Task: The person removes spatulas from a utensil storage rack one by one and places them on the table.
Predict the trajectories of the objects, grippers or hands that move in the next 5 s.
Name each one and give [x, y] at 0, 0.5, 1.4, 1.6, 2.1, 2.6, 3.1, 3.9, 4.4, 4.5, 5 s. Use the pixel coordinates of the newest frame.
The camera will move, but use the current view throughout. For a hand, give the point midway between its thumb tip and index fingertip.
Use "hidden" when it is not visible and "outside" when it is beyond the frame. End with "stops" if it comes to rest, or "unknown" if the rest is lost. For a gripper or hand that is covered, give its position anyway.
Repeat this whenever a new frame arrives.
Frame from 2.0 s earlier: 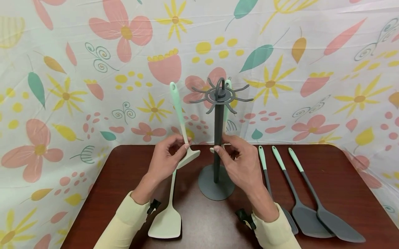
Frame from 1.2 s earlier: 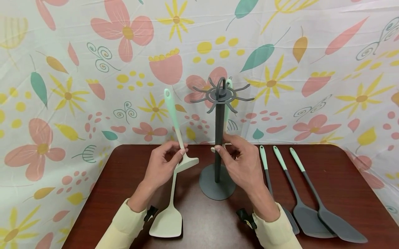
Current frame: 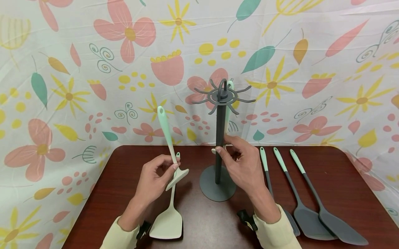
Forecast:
cream spatula with mint handle: [173, 157] [172, 160] [167, 166] [165, 170] [158, 178] [158, 184] [160, 187] [162, 189] stops
left hand: [185, 163] [183, 166] [175, 173] [174, 176] [165, 183] [163, 190] [164, 193] [166, 195] [166, 196] stops

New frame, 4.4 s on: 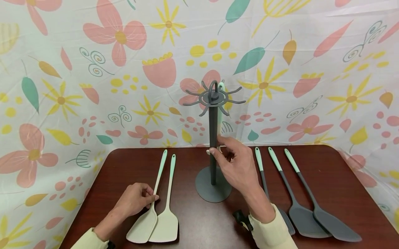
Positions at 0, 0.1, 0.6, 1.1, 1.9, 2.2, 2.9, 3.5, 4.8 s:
cream spatula with mint handle: [155, 193] [154, 194] [155, 195] [154, 196] [150, 228] stops
left hand: [162, 198] [161, 199] [161, 201] [161, 201] [159, 200] [155, 197] [166, 185] [184, 173] [214, 145]

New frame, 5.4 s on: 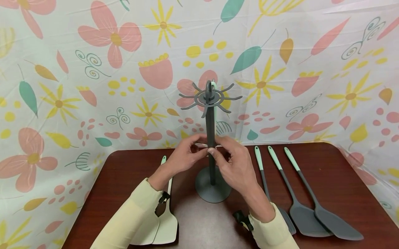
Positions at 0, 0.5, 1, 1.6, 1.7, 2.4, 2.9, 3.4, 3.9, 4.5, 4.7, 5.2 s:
cream spatula with mint handle: [214, 127] [215, 127] [215, 128] [216, 128] [216, 128] [216, 128] [215, 128] [215, 127] [214, 125] [207, 138] [206, 138] [203, 139]
left hand: [218, 144] [219, 143] [220, 143] [220, 143] [221, 142] [222, 141] [221, 139] [220, 137] [218, 135] [215, 137] [214, 139] [210, 143]

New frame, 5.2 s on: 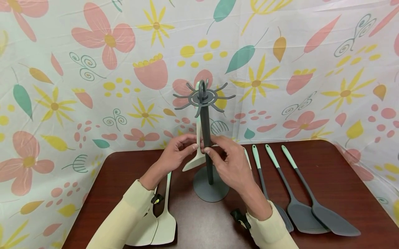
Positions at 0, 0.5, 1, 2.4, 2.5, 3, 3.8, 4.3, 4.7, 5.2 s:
cream spatula with mint handle: [199, 138] [196, 143] [193, 151] [186, 173] [186, 175] [183, 180] [178, 188] [177, 190] [177, 192] [177, 194]
left hand: [206, 143] [204, 147] [201, 154] [193, 177] [192, 179] [190, 183] [185, 190] [184, 192] stops

